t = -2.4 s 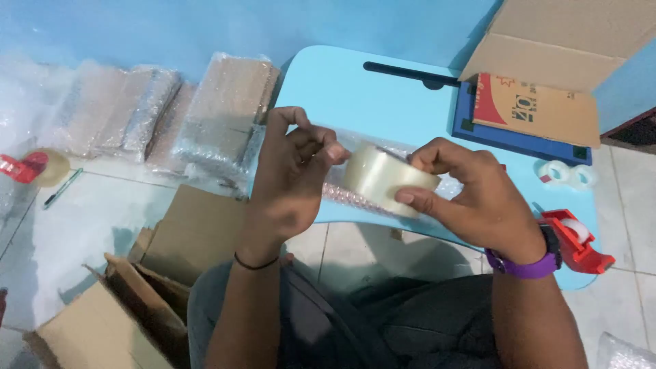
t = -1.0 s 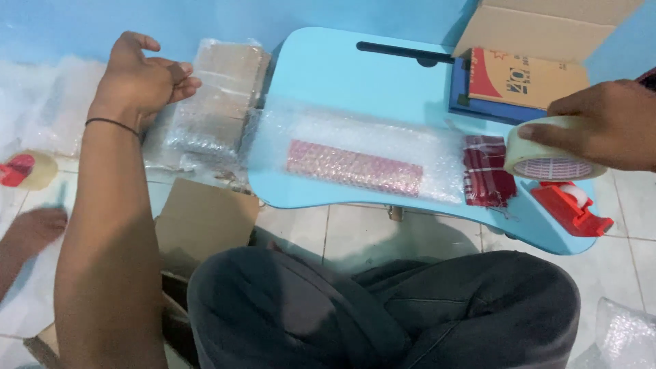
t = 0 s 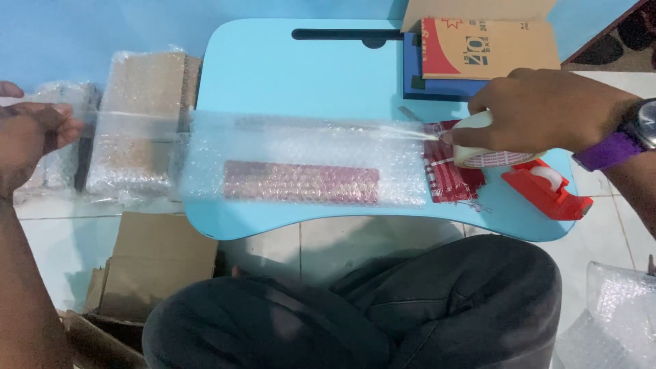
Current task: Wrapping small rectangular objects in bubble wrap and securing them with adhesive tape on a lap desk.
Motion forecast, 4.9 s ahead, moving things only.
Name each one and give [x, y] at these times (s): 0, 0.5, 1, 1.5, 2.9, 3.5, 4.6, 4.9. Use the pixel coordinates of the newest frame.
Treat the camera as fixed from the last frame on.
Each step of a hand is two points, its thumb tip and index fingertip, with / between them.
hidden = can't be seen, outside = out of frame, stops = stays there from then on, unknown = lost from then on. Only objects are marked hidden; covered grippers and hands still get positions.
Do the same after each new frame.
large clear packing tape roll: [494, 144] [484, 138] [491, 131] [492, 130] [506, 140] [521, 143] [519, 143] [524, 146]
bubble-wrapped pink and white flat box: [305, 162] [305, 162] [305, 162] [305, 162] [305, 162] [305, 162] [351, 159] [349, 161]
left hand: [49, 111]/[18, 94] [71, 116]/[39, 96] [102, 110]/[74, 100] [107, 115]/[76, 105] [134, 129]/[111, 113] [283, 125]/[268, 84] [379, 179]/[366, 105] [364, 188]/[353, 141]
right hand: [457, 142]/[485, 110] [450, 138]/[491, 120] [460, 137]/[486, 120] [458, 135]/[484, 119] [473, 140]/[495, 127] [484, 142]/[520, 129] [486, 135]/[506, 112] [499, 145]/[531, 134]

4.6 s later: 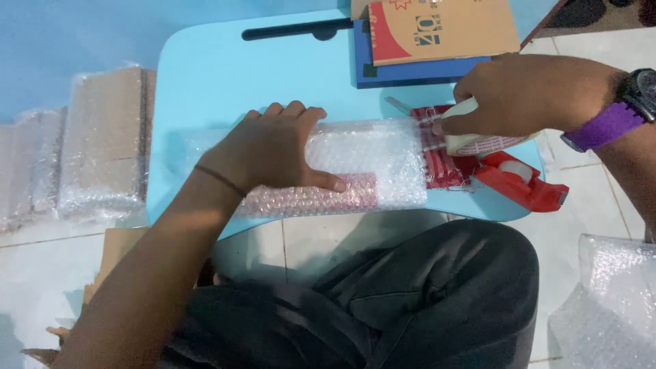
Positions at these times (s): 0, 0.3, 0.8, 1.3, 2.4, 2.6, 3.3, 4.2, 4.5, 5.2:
large clear packing tape roll: [484, 131] [482, 136] [539, 184] [552, 231] [366, 175] [361, 178] [340, 179] [340, 179] [338, 181] [310, 158]
bubble-wrapped pink and white flat box: [313, 169] [306, 169] [245, 214] [191, 258] [70, 231] [83, 223] [116, 177] [143, 160] [115, 201] outside
slim green utility knife: [402, 107] [402, 107] [402, 107] [402, 107] hidden hidden hidden [440, 58] [361, 118] [348, 111]
left hand: [338, 188]/[319, 112] [318, 201]/[305, 152] [286, 220]/[242, 203] [209, 293]/[188, 268] [117, 200]/[93, 200] [121, 179]/[98, 192] [122, 140]/[82, 174] [127, 132]/[100, 151] [106, 187]/[86, 182] outside
right hand: [446, 128]/[468, 98] [452, 139]/[489, 121] [523, 199]/[551, 153] [542, 228]/[575, 225] [372, 158]/[376, 164] [371, 156]/[369, 162] [411, 132]/[415, 134] [424, 88]/[435, 75] [331, 154]/[343, 133] [313, 142]/[319, 117]

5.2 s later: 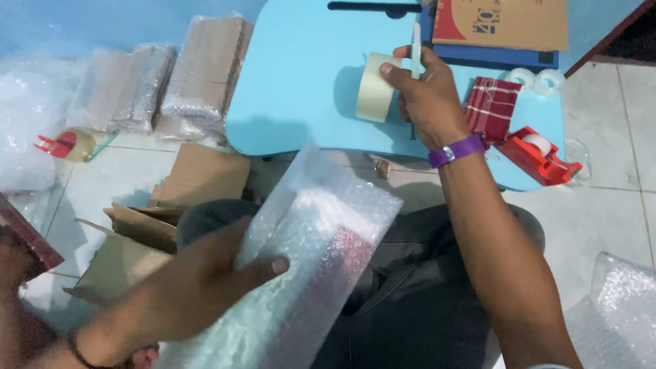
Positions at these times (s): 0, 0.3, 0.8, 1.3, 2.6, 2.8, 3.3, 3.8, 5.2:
large clear packing tape roll: [379, 88] [371, 87] [364, 88] [359, 98] stops
bubble-wrapped pink and white flat box: [282, 282] [294, 291] [304, 295] [309, 299] [321, 298] stops
slim green utility knife: [416, 64] [402, 76] [384, 92] [385, 113] [357, 133] [353, 136] [360, 160] [354, 153] [354, 153]
left hand: [274, 265]/[280, 242] [285, 275]/[291, 259] [292, 275]/[299, 260] [304, 271]/[308, 271] [319, 273]/[320, 271] [318, 273]/[316, 281] [319, 272]/[319, 276] [319, 272]/[319, 275] [321, 276]/[316, 281]
right hand: [388, 69]/[396, 53] [370, 88]/[385, 62] [362, 107]/[375, 73] [359, 128]/[379, 79] [378, 134]/[364, 96] [380, 154]/[371, 132] [375, 167]/[373, 161] [372, 164]/[372, 154] [381, 163]/[379, 159]

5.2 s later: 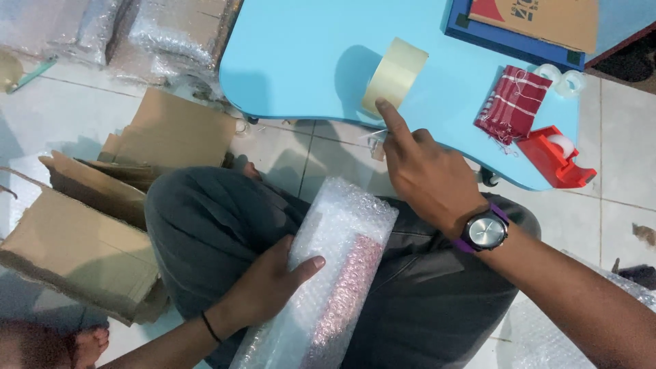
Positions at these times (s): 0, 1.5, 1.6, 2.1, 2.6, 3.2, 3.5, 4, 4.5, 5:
large clear packing tape roll: [395, 78] [395, 78] [395, 78] [395, 74] [410, 72] [537, 86] [544, 87] [558, 88] stops
bubble-wrapped pink and white flat box: [316, 285] [309, 289] [310, 287] [301, 258] [292, 226] [291, 215] [296, 218] [300, 254] [305, 267] [317, 272]
slim green utility knife: [381, 132] hidden hidden [443, 67] [445, 35] [547, 40] [516, 48] [458, 62] stops
left hand: [318, 259]/[308, 263] [309, 268]/[298, 271] [308, 269]/[297, 269] [291, 242]/[291, 237] [264, 216]/[268, 208] [271, 197]/[269, 180] [278, 206]/[275, 181] [250, 264]/[268, 209] [249, 292]/[274, 237] [253, 298]/[274, 229]
right hand: [402, 147]/[401, 142] [412, 147]/[415, 153] [412, 147]/[410, 145] [410, 96]/[448, 59] [384, 100]/[436, 32] [494, 92]/[551, 63] [500, 36]/[512, 22] [409, 85]/[392, 83] [390, 180]/[356, 168] [386, 220]/[351, 202]

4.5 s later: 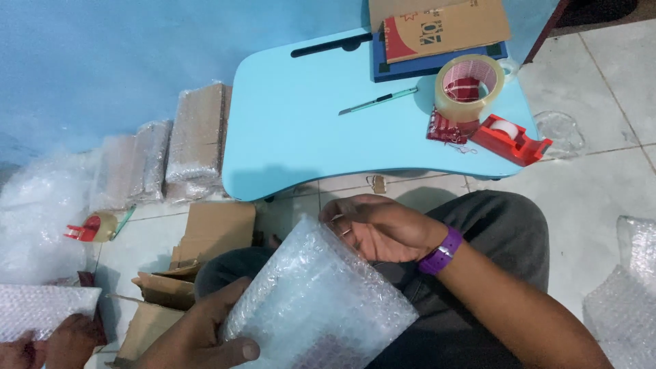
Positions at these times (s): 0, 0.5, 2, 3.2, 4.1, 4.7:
bubble-wrapped pink and white flat box: [308, 313] [306, 314] [311, 298] [327, 239] outside [339, 81]
left hand: [257, 345]/[279, 293] [247, 347]/[274, 286] [273, 332]/[267, 286] [309, 253]/[289, 222] unknown
right hand: [352, 217]/[323, 216] [351, 252]/[321, 246] [384, 168]/[392, 183] [395, 188]/[378, 169] outside [358, 89]/[348, 32]

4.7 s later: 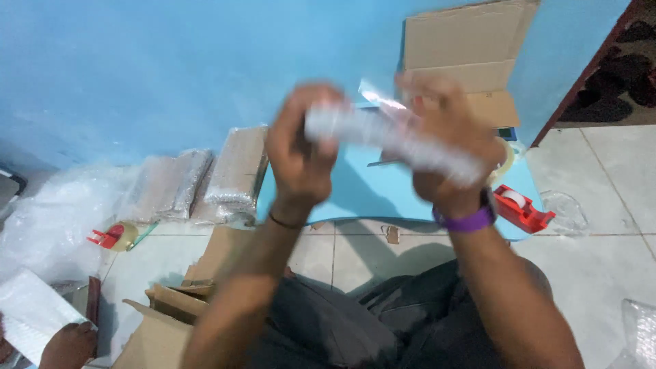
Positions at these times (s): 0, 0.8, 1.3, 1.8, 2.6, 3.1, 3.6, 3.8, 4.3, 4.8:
bubble-wrapped pink and white flat box: [390, 141] [359, 210] [355, 209] [350, 199] [350, 181] [346, 178] stops
left hand: [336, 140]/[338, 103] [355, 273]/[346, 244] [347, 272]/[347, 245] [335, 256]/[341, 252] [330, 242]/[328, 242] [331, 235]/[321, 242] [330, 231]/[317, 237] [333, 228]/[324, 222] [341, 196]/[347, 193] [342, 194]/[346, 196]
right hand: [405, 149]/[397, 105] [368, 269]/[365, 242] [378, 274]/[372, 258] [376, 252]/[367, 242] [366, 233]/[355, 228] [362, 219]/[352, 206] [364, 209]/[353, 200] [364, 207]/[352, 199] [368, 216]/[357, 200] [364, 215]/[356, 202]

